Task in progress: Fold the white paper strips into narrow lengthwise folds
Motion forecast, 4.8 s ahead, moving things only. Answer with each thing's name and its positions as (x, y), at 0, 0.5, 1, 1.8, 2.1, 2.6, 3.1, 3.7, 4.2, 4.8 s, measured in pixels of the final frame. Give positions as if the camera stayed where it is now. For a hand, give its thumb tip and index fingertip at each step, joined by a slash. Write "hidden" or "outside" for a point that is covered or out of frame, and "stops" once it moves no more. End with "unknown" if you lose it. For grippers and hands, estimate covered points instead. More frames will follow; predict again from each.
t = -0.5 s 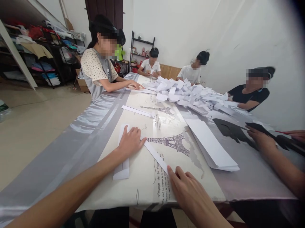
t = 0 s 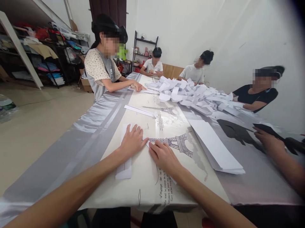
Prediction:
white paper strip: (150, 147) (149, 145) (149, 144) (155, 141) (149, 148) (151, 154) (149, 158) (148, 157) stops
folded white paper strip: (125, 152) (125, 152) (125, 152) (125, 152) (125, 152) (125, 152) (136, 152) stops
left hand: (147, 139)/(144, 133) (148, 143)/(146, 134) (147, 143)/(144, 132) (140, 123)/(137, 115) (147, 128)/(145, 132) (137, 124)/(136, 123) (143, 139)/(144, 136) (144, 140)/(145, 137) (144, 141)/(145, 137) (144, 141)/(144, 139)
right hand: (151, 148)/(149, 148) (152, 148)/(149, 147) (152, 149)/(149, 146) (153, 134)/(157, 136) (150, 138)/(151, 130) (149, 143)/(146, 134) (149, 146)/(144, 140) (148, 144)/(144, 138) (147, 146)/(144, 140) (150, 187)/(144, 183)

